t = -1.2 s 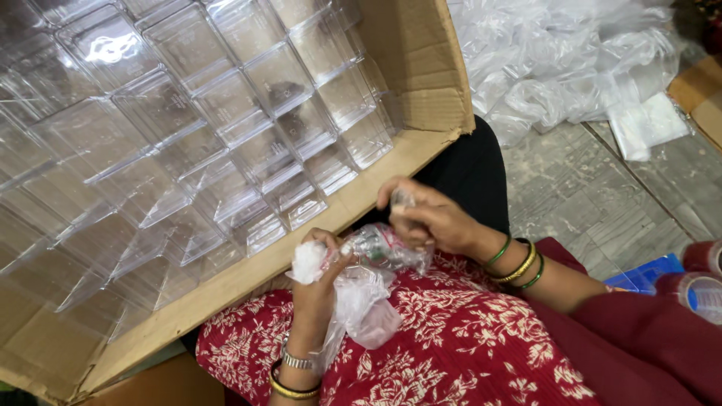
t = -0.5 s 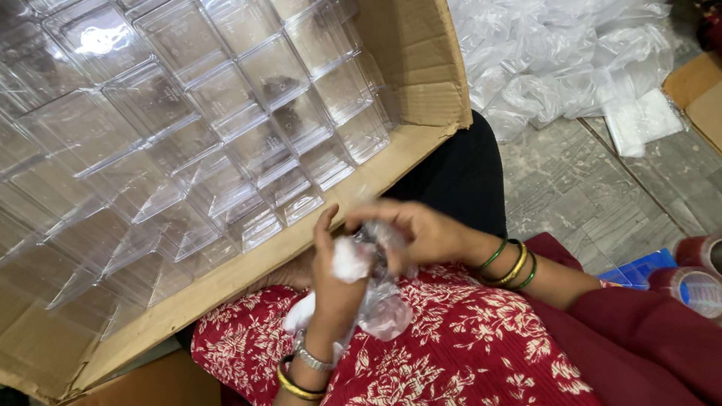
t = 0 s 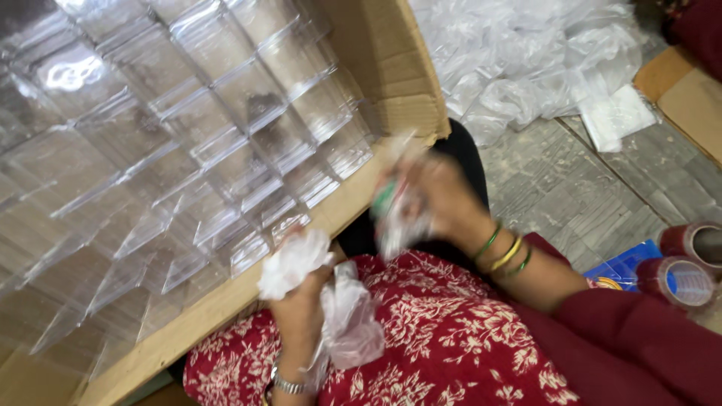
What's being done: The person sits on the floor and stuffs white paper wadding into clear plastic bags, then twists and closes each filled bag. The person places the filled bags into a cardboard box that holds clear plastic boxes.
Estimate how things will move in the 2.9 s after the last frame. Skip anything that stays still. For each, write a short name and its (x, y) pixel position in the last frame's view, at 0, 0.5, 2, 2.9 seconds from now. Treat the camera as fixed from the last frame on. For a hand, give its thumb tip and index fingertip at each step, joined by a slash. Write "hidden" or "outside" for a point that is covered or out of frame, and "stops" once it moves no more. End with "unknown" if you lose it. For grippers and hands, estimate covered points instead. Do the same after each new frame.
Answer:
white wadding and plastic bunch: (327, 293) (349, 273) (334, 318) (361, 269)
clear bag with red and green print: (397, 205) (402, 192) (364, 263) (448, 229)
left hand: (331, 262)/(294, 229) (366, 242)/(330, 205) (333, 251)/(347, 238) (427, 283)/(429, 263)
right hand: (406, 164)/(400, 170) (412, 152)/(396, 138) (363, 249)/(360, 228) (455, 181)/(458, 180)

